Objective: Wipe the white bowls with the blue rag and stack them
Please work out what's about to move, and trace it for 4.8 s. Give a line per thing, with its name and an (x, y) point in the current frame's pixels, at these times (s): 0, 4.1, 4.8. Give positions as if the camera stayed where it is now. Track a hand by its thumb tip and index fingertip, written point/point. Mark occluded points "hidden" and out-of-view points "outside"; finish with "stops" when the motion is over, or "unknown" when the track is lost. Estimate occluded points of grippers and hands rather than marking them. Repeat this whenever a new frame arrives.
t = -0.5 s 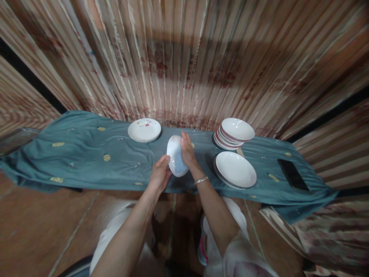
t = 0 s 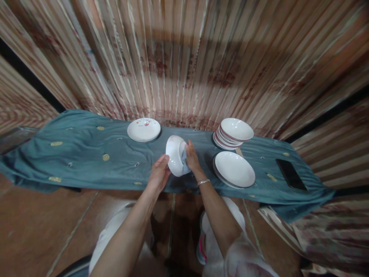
blue rag: (184, 156) (203, 194) (191, 167)
white floral bowl: (178, 156) (193, 165) (192, 169)
left hand: (172, 155)/(172, 155) (197, 183)/(205, 182) (187, 180)/(189, 168)
right hand: (186, 146)/(187, 141) (202, 180)/(200, 185) (194, 161)/(191, 158)

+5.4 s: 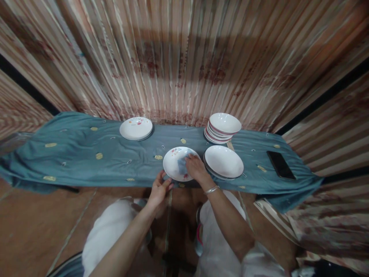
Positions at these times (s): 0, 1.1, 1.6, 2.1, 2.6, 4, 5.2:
blue rag: (183, 165) (182, 176) (191, 170) (178, 158) (179, 173) (185, 182) (214, 192)
white floral bowl: (180, 164) (182, 163) (181, 163) (182, 162) (182, 162) (182, 162) (225, 158)
left hand: (171, 176)/(166, 170) (174, 174)/(168, 168) (175, 175)/(170, 167) (175, 175)/(170, 167) (175, 175)/(170, 167) (175, 173)/(167, 169) (209, 160)/(207, 155)
right hand: (186, 163)/(182, 161) (180, 173)/(180, 180) (189, 163)/(189, 162) (176, 163)/(172, 160) (180, 173)/(180, 178) (182, 177)/(183, 182) (217, 162)/(210, 186)

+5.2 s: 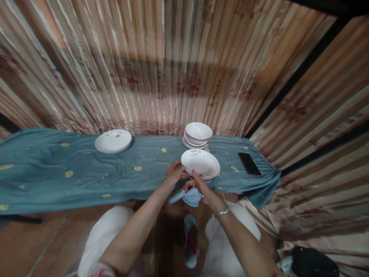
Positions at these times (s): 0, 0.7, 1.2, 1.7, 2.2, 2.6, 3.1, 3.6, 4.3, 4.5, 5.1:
blue rag: (190, 197) (190, 194) (186, 198) (160, 181) (133, 164) (132, 162) (130, 162) (137, 179) (155, 174) (155, 176) (152, 158)
white bowl with red and yellow flowers: (114, 141) (114, 141) (114, 141) (114, 141) (114, 141) (114, 141) (112, 144) (120, 156) (143, 166) stops
left hand: (186, 167)/(184, 162) (186, 166)/(189, 166) (187, 169)/(187, 166) (147, 161)/(149, 162) (128, 165)/(125, 161) (125, 166)/(122, 163) (118, 166)/(117, 164) (113, 164)/(117, 164) (131, 171)/(129, 164) (133, 169)/(132, 162) (135, 169)/(131, 162)
right hand: (192, 168)/(187, 192) (193, 167)/(181, 185) (185, 171)/(180, 191) (155, 172)/(157, 175) (134, 160)/(131, 158) (129, 151)/(127, 149) (123, 152)/(126, 154) (132, 167)/(133, 170) (156, 171)/(156, 171) (157, 174)/(156, 173) (149, 160)/(147, 155)

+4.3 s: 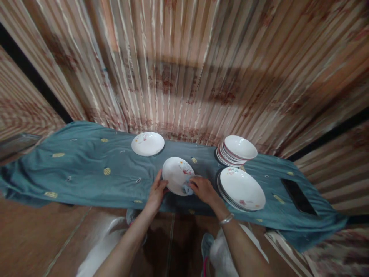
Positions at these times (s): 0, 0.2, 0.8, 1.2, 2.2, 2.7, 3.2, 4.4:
blue rag: (188, 186) (187, 187) (184, 166) (168, 175) (193, 166) (179, 162) (172, 176) (180, 166)
right hand: (190, 182)/(188, 182) (189, 185)/(187, 184) (181, 168)/(178, 161) (167, 174)/(163, 168) (190, 173)/(184, 168) (176, 170)/(172, 161) (172, 184)/(167, 183) (178, 173)/(174, 164)

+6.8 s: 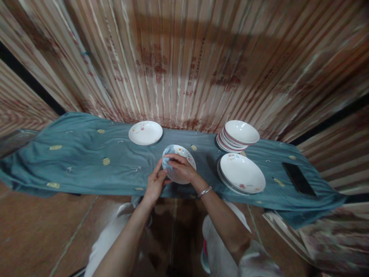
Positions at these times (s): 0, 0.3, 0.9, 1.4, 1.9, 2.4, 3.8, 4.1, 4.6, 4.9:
blue rag: (167, 161) (170, 171) (189, 169) (188, 156) (172, 163) (187, 174) (176, 152) (170, 160) (175, 172) (180, 175)
right hand: (167, 163)/(163, 158) (169, 176)/(166, 174) (187, 174)/(184, 175) (183, 161)/(179, 158) (173, 172)/(167, 171) (186, 179)/(184, 182) (173, 155)/(169, 152) (170, 159)/(166, 158) (172, 174)/(170, 176) (181, 181)/(180, 186)

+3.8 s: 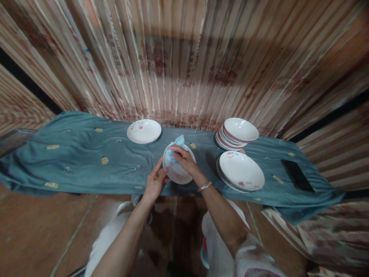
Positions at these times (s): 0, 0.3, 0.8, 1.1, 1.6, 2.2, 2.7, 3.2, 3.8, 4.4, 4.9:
blue rag: (175, 150) (169, 158) (174, 170) (179, 174) (191, 161) (185, 147) (168, 152) (169, 167) (191, 169) (182, 149) (174, 171)
right hand: (172, 153)/(167, 150) (168, 158)/(165, 156) (171, 173)/(169, 175) (180, 179)/(179, 184) (190, 164)/(188, 161) (184, 154)/(180, 147) (169, 157)/(163, 152) (168, 177)/(167, 177) (188, 173)/(185, 174) (178, 158)/(172, 155) (178, 181)/(174, 183)

